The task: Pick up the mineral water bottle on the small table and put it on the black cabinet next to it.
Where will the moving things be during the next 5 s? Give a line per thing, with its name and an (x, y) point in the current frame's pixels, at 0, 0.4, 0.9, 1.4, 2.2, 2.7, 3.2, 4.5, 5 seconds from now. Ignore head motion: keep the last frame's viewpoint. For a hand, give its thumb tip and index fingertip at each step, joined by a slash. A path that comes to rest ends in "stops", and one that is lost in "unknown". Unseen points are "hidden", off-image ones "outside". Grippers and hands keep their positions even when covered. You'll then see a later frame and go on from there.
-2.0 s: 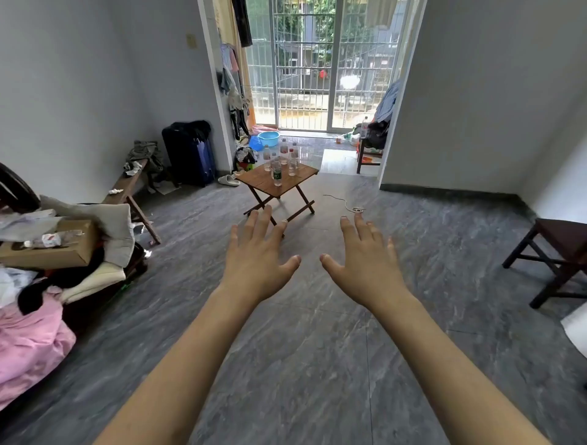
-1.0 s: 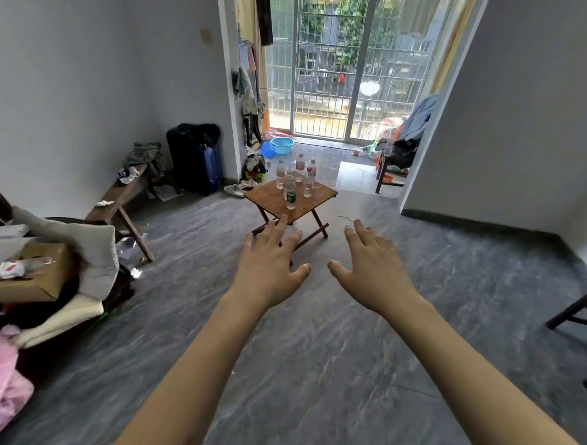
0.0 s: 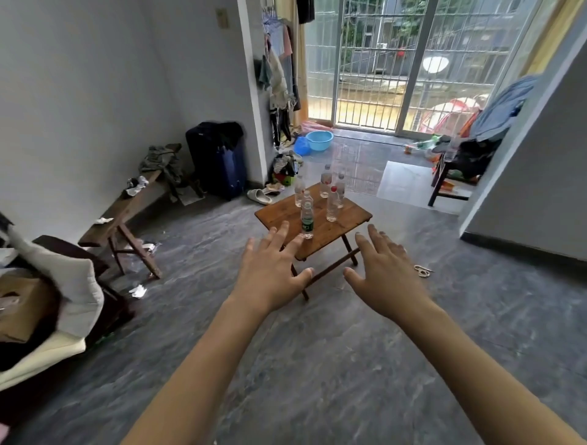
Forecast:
green-label water bottle: (307, 221) (307, 221) (307, 221) (307, 221) (307, 221) (308, 222) (317, 166) (405, 90) (492, 107)
left hand: (314, 265)/(303, 228) (296, 207)/(288, 186) (292, 173)/(287, 159) (304, 167)/(299, 159) (310, 215)/(304, 203) (314, 219)/(311, 209) (324, 169)/(320, 160) (412, 94)/(426, 80) (506, 111)/(542, 94)
right hand: (343, 265)/(358, 229) (314, 201)/(324, 176) (314, 166)/(322, 149) (329, 162)/(334, 151) (317, 218)/(321, 211) (312, 232)/(312, 228) (328, 196)/(319, 199) (416, 149)/(392, 145) (501, 200)/(463, 183)

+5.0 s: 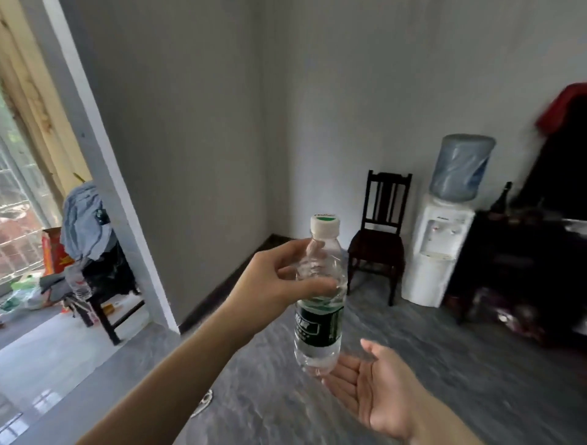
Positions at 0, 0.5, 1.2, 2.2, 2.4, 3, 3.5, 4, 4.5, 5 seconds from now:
green-label water bottle: (321, 296) (586, 284) outside outside outside outside (585, 161) (572, 178) (554, 205) (551, 220)
left hand: (331, 288)/(327, 250) outside outside outside outside outside outside (583, 169)/(580, 164) (566, 198)/(559, 192) (563, 213)/(556, 208)
right hand: (356, 339)/(316, 363) outside/(537, 357) outside outside outside outside outside/(578, 191) (583, 199)/(569, 201) (570, 221)/(557, 223) (567, 228)/(558, 235)

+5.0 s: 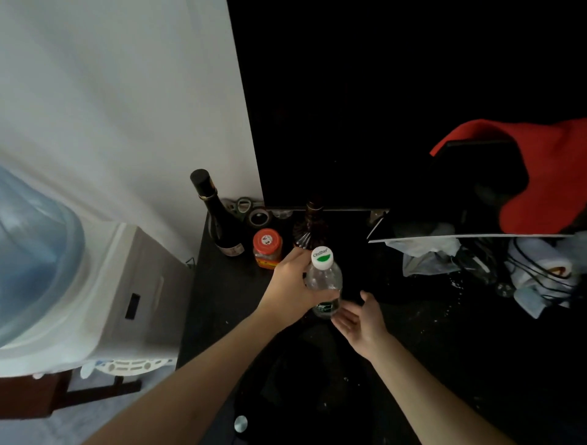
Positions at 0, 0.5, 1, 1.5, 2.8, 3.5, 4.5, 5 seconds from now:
green-label water bottle: (324, 283) (335, 286) (329, 293) (329, 293) hidden hidden hidden hidden
left hand: (337, 293)/(327, 261) (347, 307)/(340, 269) (285, 302)/(264, 242) (198, 376)/(126, 266) unknown
right hand: (361, 294)/(345, 300) (366, 289)/(343, 299) (359, 265)/(361, 239) (258, 336)/(265, 235) unknown

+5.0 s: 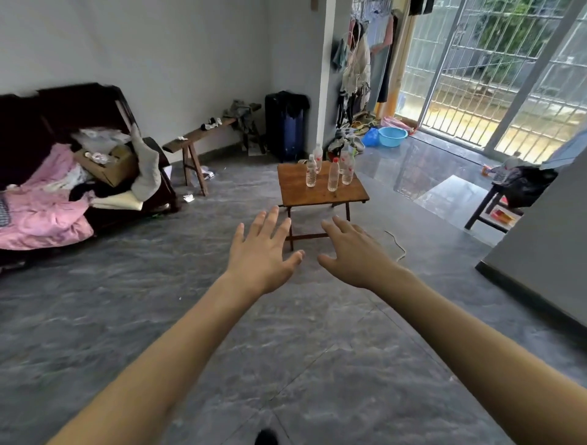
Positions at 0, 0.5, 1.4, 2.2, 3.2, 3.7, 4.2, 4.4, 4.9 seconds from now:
white-capped water bottle with red and white label: (311, 172) (311, 172) (311, 172) (311, 172) (311, 172) (311, 171) (309, 133) (310, 109) (332, 65)
left hand: (301, 246)/(287, 211) (275, 171)/(264, 150) (316, 123)/(310, 111) (307, 119)/(302, 112) (310, 164)/(304, 156) (314, 171)/(310, 164) (313, 132)/(309, 128) (312, 107)/(309, 105) (333, 67)/(332, 57)
right hand: (317, 254)/(324, 217) (294, 179)/(297, 157) (324, 128)/(327, 118) (318, 116)/(319, 113) (313, 168)/(318, 169) (314, 178)/(312, 175) (313, 152)/(307, 158) (317, 131)/(309, 136) (338, 97)/(328, 102)

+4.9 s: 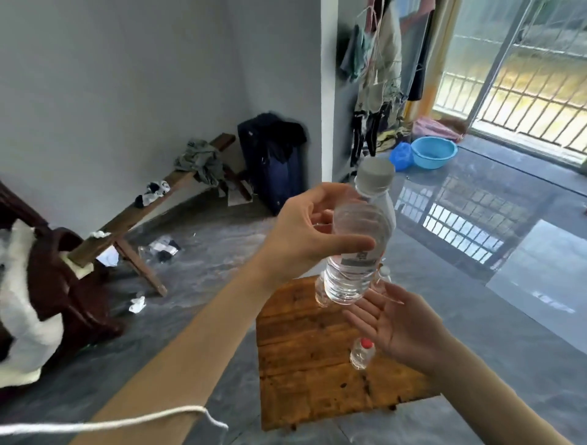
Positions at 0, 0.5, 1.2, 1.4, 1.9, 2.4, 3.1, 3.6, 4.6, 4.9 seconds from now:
white-capped water bottle with red and white label: (360, 233) (521, 230) outside outside hidden hidden hidden hidden hidden hidden
left hand: (366, 247)/(358, 197) (543, 249)/(539, 175) outside unknown
right hand: (379, 282)/(348, 288) (491, 294)/(442, 295) outside outside unknown

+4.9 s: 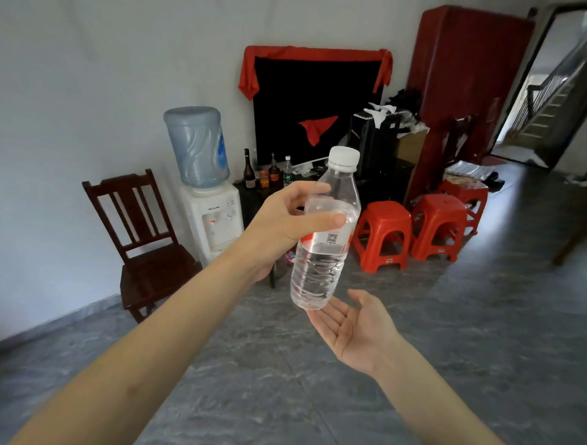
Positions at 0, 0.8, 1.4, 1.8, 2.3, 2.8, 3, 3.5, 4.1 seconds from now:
white-capped water bottle with red and white label: (326, 230) (338, 165) (357, 145) (339, 132) (320, 126) (313, 125) (311, 125) (293, 133) (270, 154)
left hand: (342, 222)/(332, 190) (347, 158)/(337, 146) (361, 141)/(354, 134) (342, 128)/(338, 122) (324, 123)/(316, 120) (313, 124)/(308, 119) (310, 124)/(305, 120) (293, 133)/(288, 129) (273, 155)/(266, 151)
right hand: (344, 292)/(316, 302) (355, 209)/(334, 219) (367, 184)/(351, 193) (347, 166)/(334, 175) (330, 153)/(320, 161) (322, 147)/(315, 153) (319, 145)/(313, 150) (299, 152)/(295, 158) (279, 172)/(275, 178)

